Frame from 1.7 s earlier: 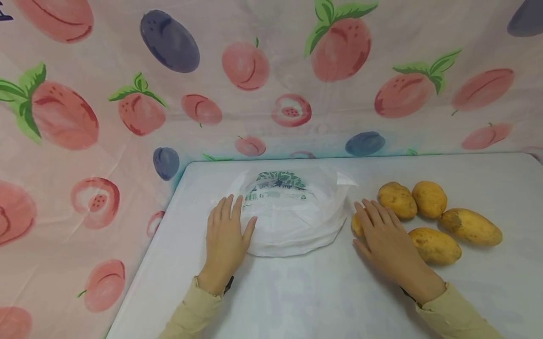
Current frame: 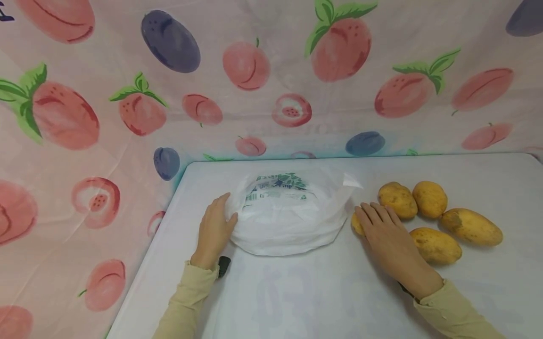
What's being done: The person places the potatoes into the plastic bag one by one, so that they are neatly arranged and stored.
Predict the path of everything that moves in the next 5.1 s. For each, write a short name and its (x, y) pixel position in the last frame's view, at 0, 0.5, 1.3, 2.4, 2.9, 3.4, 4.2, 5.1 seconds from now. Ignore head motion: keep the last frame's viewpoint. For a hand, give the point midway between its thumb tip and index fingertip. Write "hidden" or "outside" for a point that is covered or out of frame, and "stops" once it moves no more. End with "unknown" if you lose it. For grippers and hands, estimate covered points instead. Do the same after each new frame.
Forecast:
yellow potato: (362, 224) (362, 224) (363, 221) (360, 211) (350, 211) (338, 210) (310, 204) (287, 199)
right hand: (364, 220) (362, 223) (361, 221) (359, 212) (348, 213) (336, 212) (307, 205) (285, 202)

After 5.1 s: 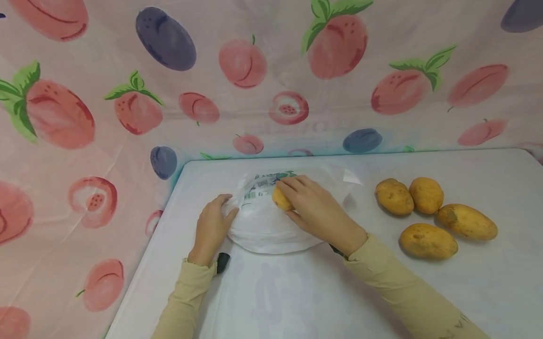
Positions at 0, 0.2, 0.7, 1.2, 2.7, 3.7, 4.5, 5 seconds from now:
yellow potato: (285, 197) (280, 197) (269, 197) (264, 193) (252, 196) stops
right hand: (283, 199) (278, 199) (267, 197) (262, 193) (252, 198) (251, 183) stops

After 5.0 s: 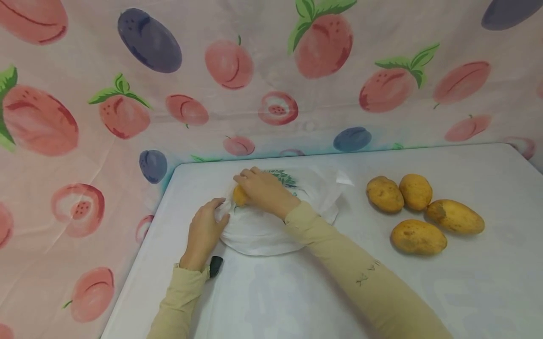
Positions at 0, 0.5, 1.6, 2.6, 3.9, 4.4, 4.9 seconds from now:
right hand: (241, 189) (248, 190) (275, 200) (302, 215) (361, 224) (377, 225) (385, 230)

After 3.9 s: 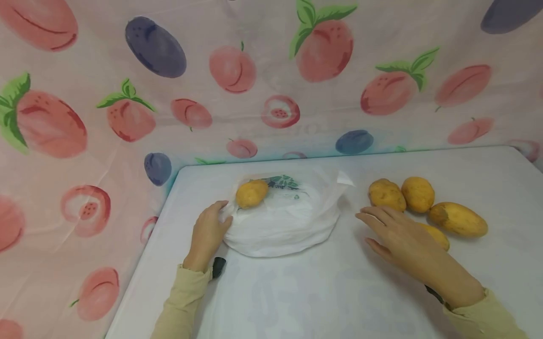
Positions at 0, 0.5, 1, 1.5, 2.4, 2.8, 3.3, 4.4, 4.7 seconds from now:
oval yellow potato: (433, 236) (433, 236) (433, 236) (403, 239) (395, 230) (382, 226) (359, 215) (329, 207) (322, 207)
right hand: (363, 226) (379, 226) (387, 232) (389, 238) (387, 232) (378, 228) (363, 219) (330, 209) (318, 212)

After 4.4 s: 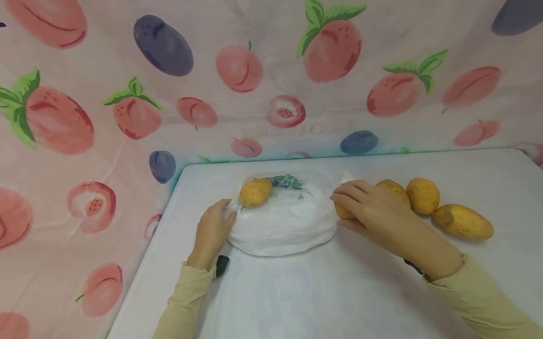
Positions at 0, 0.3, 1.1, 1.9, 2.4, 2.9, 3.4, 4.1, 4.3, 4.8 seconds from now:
oval yellow potato: (349, 207) (336, 207) (309, 203) (293, 198) (289, 194) (285, 192) stops
right hand: (335, 210) (323, 212) (298, 209) (282, 205) (279, 201) (278, 200) (276, 196) stops

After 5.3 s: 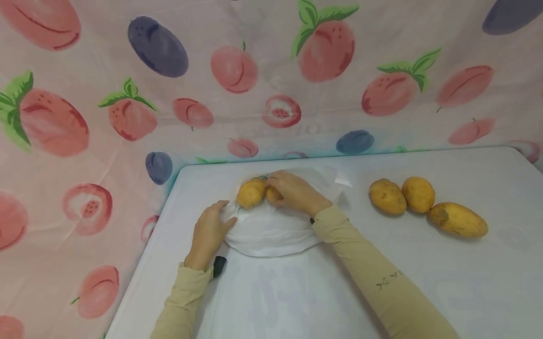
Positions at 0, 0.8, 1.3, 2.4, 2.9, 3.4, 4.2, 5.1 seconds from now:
right hand: (270, 195) (279, 196) (292, 196) (320, 198) (335, 195) (353, 193) (372, 196) (375, 200)

